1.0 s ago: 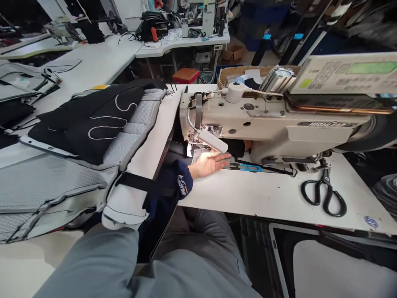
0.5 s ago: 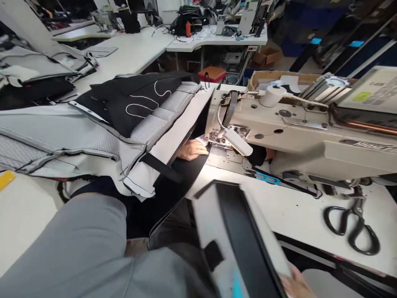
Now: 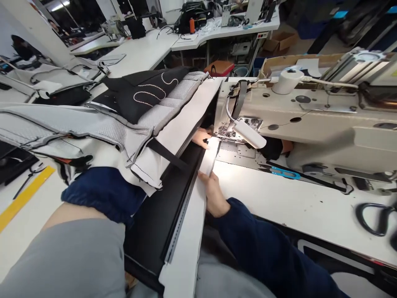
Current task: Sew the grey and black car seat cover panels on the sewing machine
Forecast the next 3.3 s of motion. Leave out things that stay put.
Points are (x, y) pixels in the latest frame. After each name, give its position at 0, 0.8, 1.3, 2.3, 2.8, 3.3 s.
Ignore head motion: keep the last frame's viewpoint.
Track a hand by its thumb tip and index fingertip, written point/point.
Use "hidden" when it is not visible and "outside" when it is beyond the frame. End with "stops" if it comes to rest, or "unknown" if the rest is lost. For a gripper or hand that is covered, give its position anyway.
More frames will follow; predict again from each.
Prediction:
grey and black car seat cover: (127, 124) (128, 136) (131, 146) (132, 151) stops
long grey panel with black edge strip: (191, 219) (182, 208) (187, 209) (193, 208) (193, 205) (193, 210)
left hand: (209, 150)/(211, 142) (211, 159)/(217, 149) (212, 157)/(218, 150) (213, 157)/(220, 148) (214, 155)/(220, 147) (214, 159)/(218, 150)
right hand: (197, 172)/(199, 167) (192, 186)/(189, 174) (194, 182)/(193, 188) (194, 189)/(189, 196) (195, 187)/(197, 194) unknown

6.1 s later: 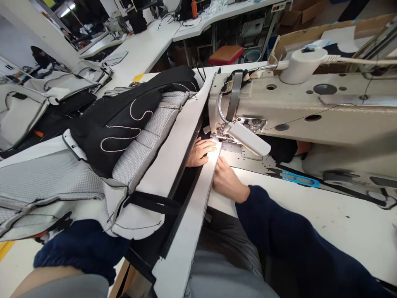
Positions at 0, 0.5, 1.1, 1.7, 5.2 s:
grey and black car seat cover: (118, 153) (123, 156) (115, 149) (136, 147) (162, 128)
long grey panel with black edge strip: (192, 217) (191, 214) (190, 194) (198, 194) (214, 161)
right hand: (210, 173)/(205, 170) (207, 184)/(206, 188) (246, 160)/(248, 149) (203, 220)/(200, 217) (206, 207)/(200, 207)

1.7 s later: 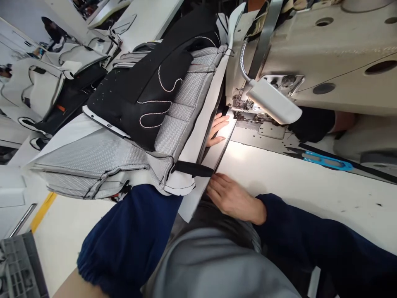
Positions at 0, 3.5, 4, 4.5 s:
grey and black car seat cover: (146, 120) (171, 100) (178, 84) (164, 99)
long grey panel with black edge strip: (206, 170) (226, 139) (228, 136) (225, 141)
right hand: (209, 192)/(206, 189) (212, 182)/(206, 182) (218, 165)/(212, 168) (213, 176)/(206, 168)

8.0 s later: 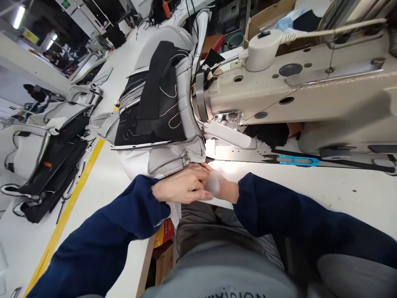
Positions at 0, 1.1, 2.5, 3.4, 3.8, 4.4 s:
grey and black car seat cover: (158, 112) (155, 110) (161, 109) (158, 104) (159, 102) (166, 102)
long grey panel with black edge strip: (211, 157) (211, 162) (210, 161) (200, 172) (200, 172) (205, 167)
left hand: (210, 194)/(193, 195) (204, 158)/(209, 156) unknown
right hand: (194, 182)/(189, 178) (204, 176)/(207, 172) (204, 169)/(202, 163) (204, 168)/(203, 156) (206, 167)/(204, 156) (213, 155)/(212, 154)

